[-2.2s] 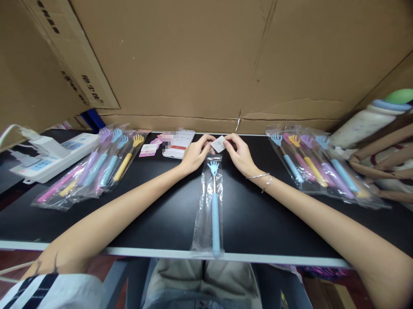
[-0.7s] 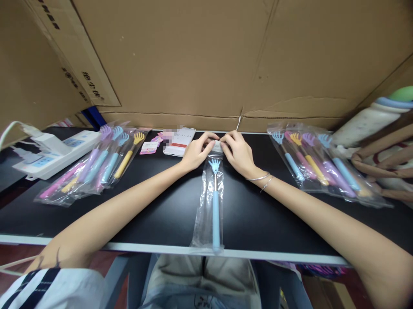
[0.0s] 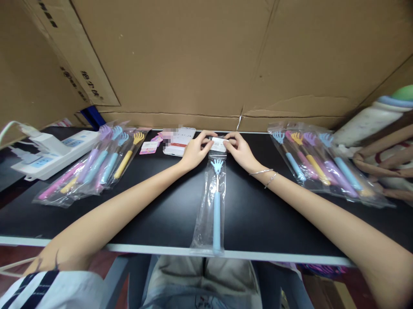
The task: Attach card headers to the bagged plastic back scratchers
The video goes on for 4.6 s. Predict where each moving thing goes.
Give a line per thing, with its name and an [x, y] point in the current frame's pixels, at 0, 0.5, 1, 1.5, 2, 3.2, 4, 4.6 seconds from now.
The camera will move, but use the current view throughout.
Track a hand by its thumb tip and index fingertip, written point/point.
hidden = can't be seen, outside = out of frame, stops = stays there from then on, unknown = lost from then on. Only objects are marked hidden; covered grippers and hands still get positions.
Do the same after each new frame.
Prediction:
right hand: [223, 142]/[226, 140] [225, 142]/[232, 139] [223, 143]/[225, 141] [222, 144]/[222, 143] [220, 146]/[220, 143] [219, 148]/[218, 145] [222, 147]/[224, 138] [221, 146]/[222, 140]

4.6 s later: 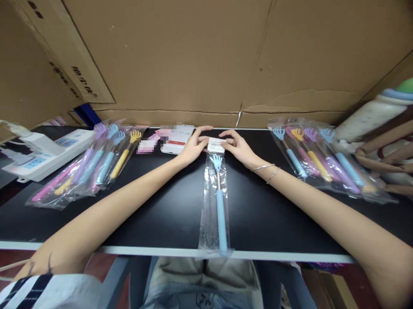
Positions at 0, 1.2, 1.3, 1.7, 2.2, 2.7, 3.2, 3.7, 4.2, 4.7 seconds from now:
left hand: [210, 139]/[214, 128] [211, 141]/[213, 133] [211, 141]/[212, 134] [210, 142]/[211, 134] [212, 143]/[211, 134] [212, 143]/[212, 136] [215, 142]/[215, 142] stops

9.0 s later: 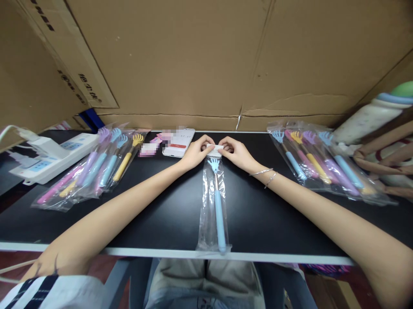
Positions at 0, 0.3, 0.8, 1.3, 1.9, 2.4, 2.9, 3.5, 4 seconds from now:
bagged blue back scratcher: [216, 202] [216, 202] [215, 202] [215, 202] [216, 202] [215, 202] [218, 200] [226, 200] [234, 202]
pink and white header card: [215, 150] [215, 150] [215, 150] [215, 150] [215, 150] [215, 150] [217, 147] [220, 143] [223, 146]
left hand: [215, 146]/[213, 147] [215, 146]/[213, 146] [215, 146]/[213, 146] [215, 146]/[213, 146] [215, 146]/[213, 146] [213, 147]/[212, 147] [214, 143]/[212, 143] [213, 141]/[219, 142] [215, 149]/[222, 148]
right hand: [218, 151]/[219, 148] [219, 151]/[220, 148] [219, 151]/[220, 149] [218, 151]/[220, 148] [218, 152]/[219, 149] [218, 152]/[219, 149] [222, 150]/[222, 146] [221, 149]/[222, 145] [226, 139]/[224, 141]

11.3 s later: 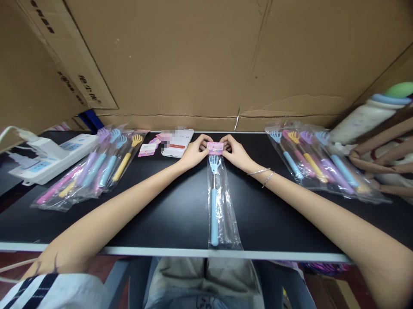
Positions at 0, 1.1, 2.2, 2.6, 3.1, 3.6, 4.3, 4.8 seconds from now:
left hand: [208, 151]/[211, 144] [206, 149]/[212, 144] [207, 142]/[208, 145] stops

